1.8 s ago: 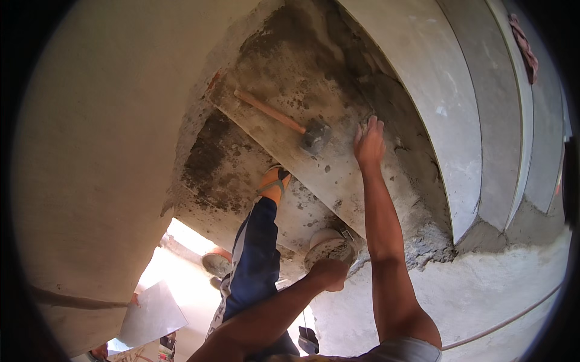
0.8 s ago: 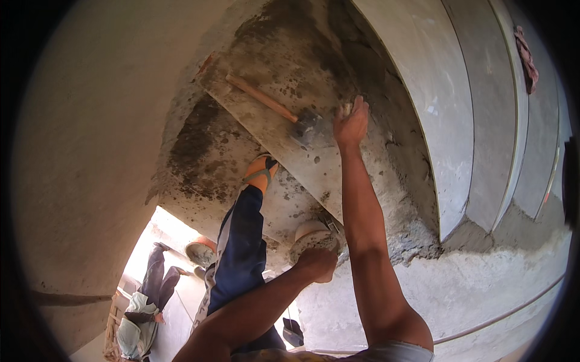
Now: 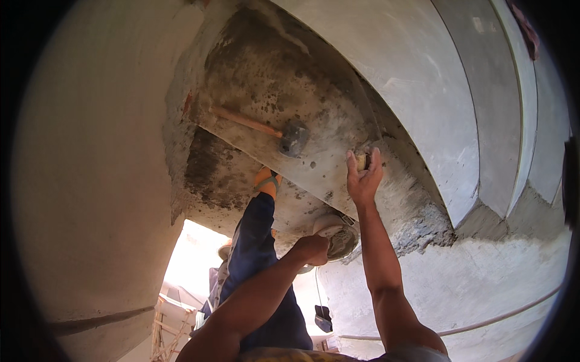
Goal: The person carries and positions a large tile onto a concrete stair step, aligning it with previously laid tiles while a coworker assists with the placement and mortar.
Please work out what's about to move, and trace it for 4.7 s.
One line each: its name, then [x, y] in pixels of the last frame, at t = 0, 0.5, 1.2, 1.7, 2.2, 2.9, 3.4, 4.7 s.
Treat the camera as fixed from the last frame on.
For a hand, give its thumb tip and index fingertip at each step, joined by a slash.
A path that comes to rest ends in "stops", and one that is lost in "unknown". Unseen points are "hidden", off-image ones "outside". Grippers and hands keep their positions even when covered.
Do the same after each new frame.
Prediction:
large grey tile: [279, 361] [279, 361] [279, 361] [279, 361] [279, 361] [279, 361] [279, 361] [284, 347]
trowel with wooden handle: [364, 152] [332, 93] [375, 179] [332, 261] [336, 252] stops
left hand: [319, 257]/[317, 253] [298, 242]/[295, 243] [270, 270]/[268, 273] [203, 281]/[196, 281] [168, 177]/[163, 174] [321, 192]/[305, 195] [202, 205]/[187, 194] outside
right hand: [350, 155]/[361, 150] [331, 101]/[343, 93] [373, 201]/[383, 196] [313, 276]/[319, 276] [305, 303]/[305, 301] [191, 309]/[192, 305] [230, 338]/[222, 334] [280, 353]/[278, 338]

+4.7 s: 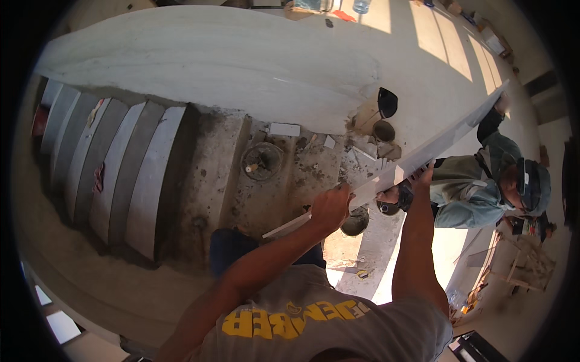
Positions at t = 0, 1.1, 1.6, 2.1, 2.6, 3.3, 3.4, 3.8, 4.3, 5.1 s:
large grey tile: [403, 166] [318, 191] [244, 190] [169, 180] [155, 122] [119, 118] [103, 132] [90, 148] [95, 164] [44, 125]
left hand: [354, 197]/[344, 193] [234, 252]/[222, 247] [168, 279]/[156, 272] [112, 291]/[100, 287] [91, 241]/[84, 245] [85, 216]/[86, 225] [84, 216]/[87, 225] [84, 218]/[87, 229] [84, 232]/[86, 244] [64, 253]/[73, 269]
right hand: [435, 160]/[421, 165] [373, 140]/[368, 147] [297, 84]/[291, 97] outside/[200, 11] outside unknown

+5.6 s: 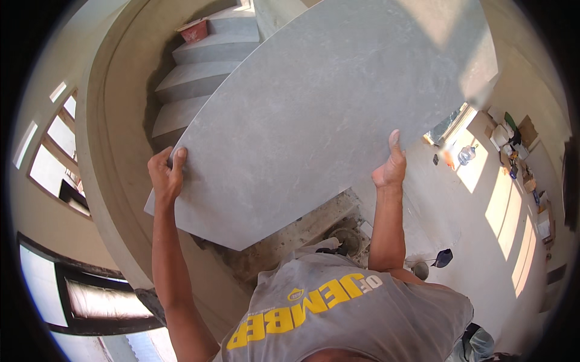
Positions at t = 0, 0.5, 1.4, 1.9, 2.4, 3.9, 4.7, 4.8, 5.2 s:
large grey tile: [322, 118] [313, 170] [335, 254] [319, 261] [301, 260] [304, 253] [311, 257] [306, 258] [298, 257]
left hand: [183, 147]/[171, 166] [227, 119]/[223, 130] [276, 209]/[272, 222] [274, 225]/[270, 236] [274, 230]/[271, 240] [264, 238]/[266, 247] [266, 239]/[267, 249] [270, 237]/[270, 246] [269, 236]/[271, 245]
right hand: [397, 132]/[384, 126] [414, 186]/[403, 174] [385, 287]/[373, 278] [363, 285]/[351, 283] [353, 273]/[346, 274] [339, 258]/[336, 261] [342, 267]/[339, 270] stops

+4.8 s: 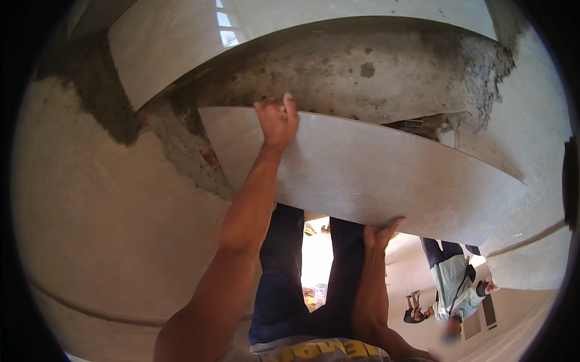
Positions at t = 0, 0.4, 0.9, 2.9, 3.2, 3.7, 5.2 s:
large grey tile: [358, 172] [342, 161] [336, 150] [342, 139] [334, 135] [389, 129] [385, 107]
left hand: [290, 98]/[286, 118] [289, 95]/[289, 115] [275, 80]/[277, 99] [244, 71]/[246, 93] [237, 70]/[242, 90] [232, 69]/[231, 92] [199, 69]/[200, 90]
right hand: [406, 220]/[394, 202] [408, 212]/[396, 194] [407, 202]/[394, 185] [400, 190]/[386, 174] [403, 184]/[388, 169] [398, 183]/[385, 168] [381, 148]/[365, 141]

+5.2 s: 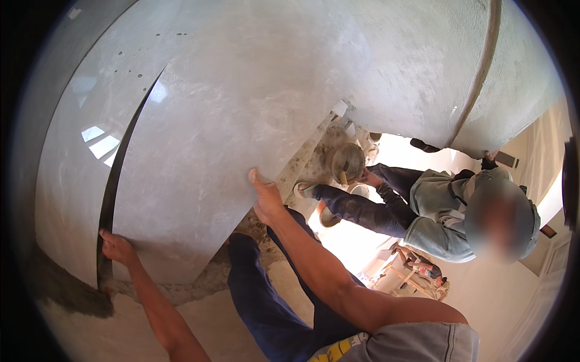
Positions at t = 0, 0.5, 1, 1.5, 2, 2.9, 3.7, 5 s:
large grey tile: [231, 136] [242, 136] [259, 171] [234, 205] [230, 221] [242, 226] [234, 237] [201, 184]
left hand: [100, 229]/[114, 239] [105, 230]/[118, 242] [126, 213]/[139, 225] [129, 214]/[145, 227] [135, 209]/[151, 224] [137, 212]/[151, 229] [102, 263]/[127, 294] [104, 250]/[124, 271]
right hand: [250, 172]/[244, 173] [266, 186]/[259, 182] [306, 196]/[294, 188] [317, 196]/[301, 187] [325, 205]/[307, 194] [324, 210]/[304, 206] [302, 219]/[278, 217] [271, 161]/[266, 169]

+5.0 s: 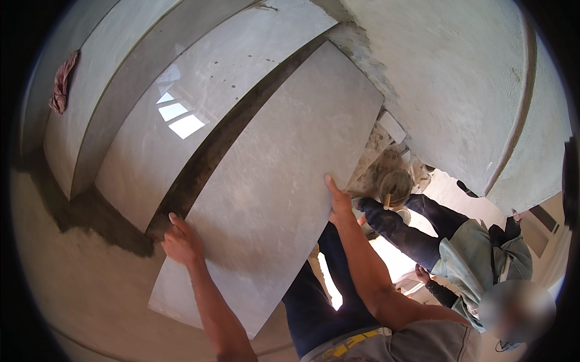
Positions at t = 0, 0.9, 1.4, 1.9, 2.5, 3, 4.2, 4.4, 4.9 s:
large grey tile: [267, 181] [259, 211] [258, 197] [262, 196] [266, 193] [265, 194] [284, 167] [283, 166] [284, 171]
left hand: [173, 213]/[184, 231] [188, 196]/[200, 210] [195, 188]/[207, 199] [204, 187]/[216, 198] [206, 185]/[217, 195] [208, 184]/[218, 195] [200, 191]/[206, 201] stops
right hand: [327, 176]/[322, 179] [329, 164]/[327, 166] [323, 158]/[324, 159] [327, 155]/[326, 157] [325, 155]/[326, 157] [326, 156]/[323, 156] [324, 164]/[320, 170] stops

